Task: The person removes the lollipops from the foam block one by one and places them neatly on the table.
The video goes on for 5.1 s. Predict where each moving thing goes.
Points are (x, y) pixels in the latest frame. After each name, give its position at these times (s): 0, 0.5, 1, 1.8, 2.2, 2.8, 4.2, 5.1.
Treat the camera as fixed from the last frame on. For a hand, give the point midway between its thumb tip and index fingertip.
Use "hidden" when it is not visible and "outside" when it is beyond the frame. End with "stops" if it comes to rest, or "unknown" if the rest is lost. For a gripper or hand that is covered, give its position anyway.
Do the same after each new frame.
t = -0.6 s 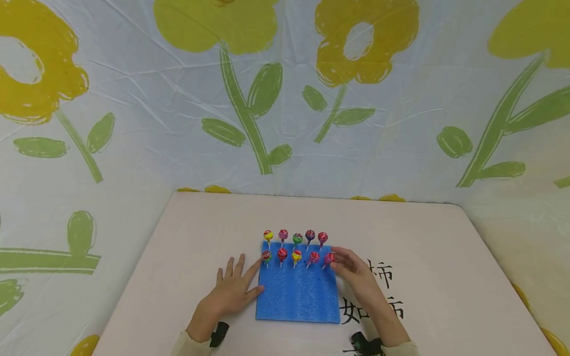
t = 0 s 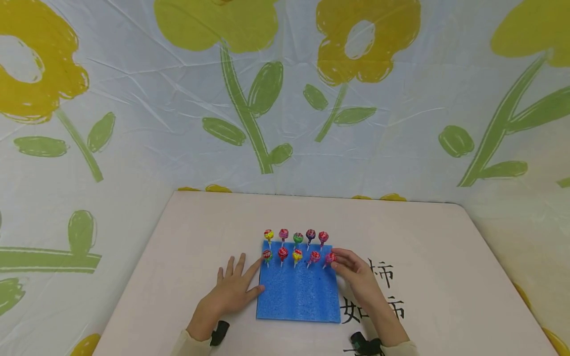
pink lollipop: (330, 259) (331, 257) (348, 241) (363, 225) (358, 227) stops
right hand: (341, 257) (342, 257) (360, 241) (373, 222) (370, 224) (369, 226) (347, 241) (327, 254)

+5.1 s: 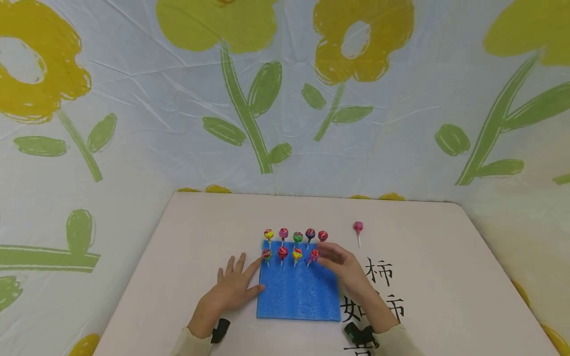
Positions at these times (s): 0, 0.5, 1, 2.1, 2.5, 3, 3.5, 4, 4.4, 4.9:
pink lollipop: (313, 256) (314, 255) (315, 254) (360, 233) (373, 222) (370, 224) stops
right hand: (327, 252) (325, 254) (326, 253) (373, 231) (386, 218) (381, 221) stops

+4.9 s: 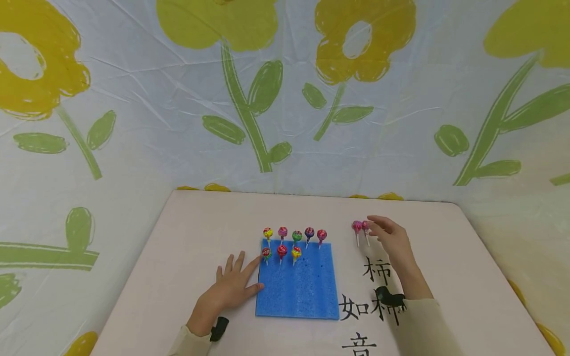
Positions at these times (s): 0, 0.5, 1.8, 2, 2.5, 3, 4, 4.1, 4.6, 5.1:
yellow lollipop: (297, 253) (297, 253) (296, 253) (296, 253) (296, 253) (297, 253) (304, 249) (306, 249) (331, 243) (363, 231)
right hand: (379, 219) (356, 228) (308, 248) (307, 250) (305, 251) (306, 252) (315, 247) (318, 246) (342, 241) (375, 228)

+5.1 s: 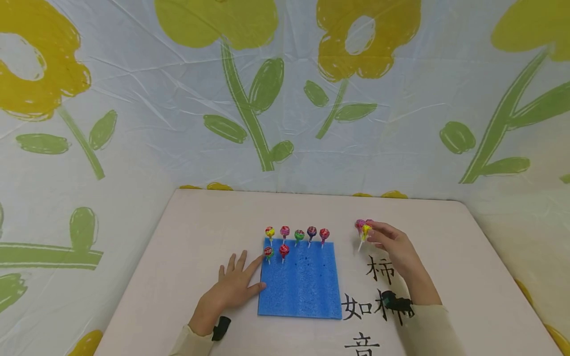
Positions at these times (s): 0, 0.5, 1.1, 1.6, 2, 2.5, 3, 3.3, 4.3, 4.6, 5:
yellow lollipop: (366, 230) (380, 223) stops
right hand: (378, 227) (391, 219) (389, 220) (389, 221) (391, 220) (390, 222) (391, 223) (391, 223) (375, 221) (352, 227) (323, 236)

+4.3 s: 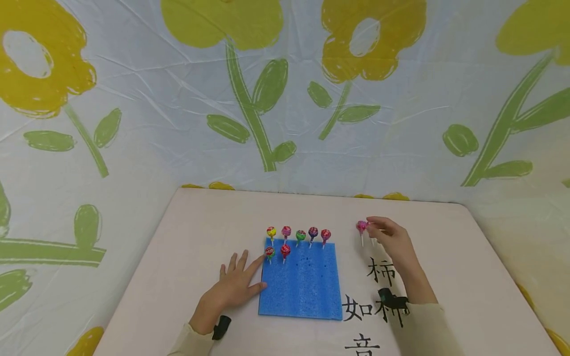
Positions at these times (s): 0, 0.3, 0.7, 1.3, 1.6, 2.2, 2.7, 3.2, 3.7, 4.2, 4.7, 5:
red lollipop: (285, 251) (285, 251) (285, 251) (285, 251) (285, 251) (285, 250) (286, 248) (294, 243) (319, 238) (354, 231) (387, 225) (393, 224)
right hand: (377, 223) (354, 228) (325, 237) (302, 245) (297, 247) (295, 248) (296, 248) (305, 242) (332, 236) (367, 228) (399, 222) (406, 221)

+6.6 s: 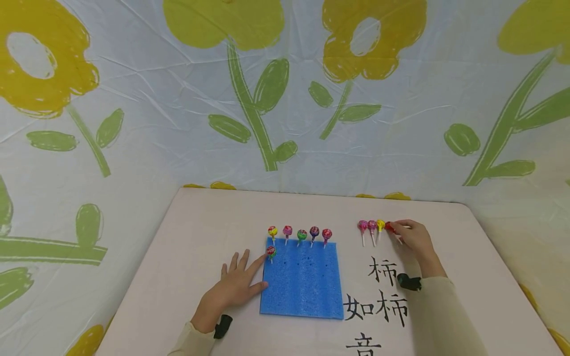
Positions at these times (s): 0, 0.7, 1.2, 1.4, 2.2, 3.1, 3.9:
right hand: (404, 224) (406, 220) (366, 224) (349, 227) (296, 239) (281, 249) (281, 250)

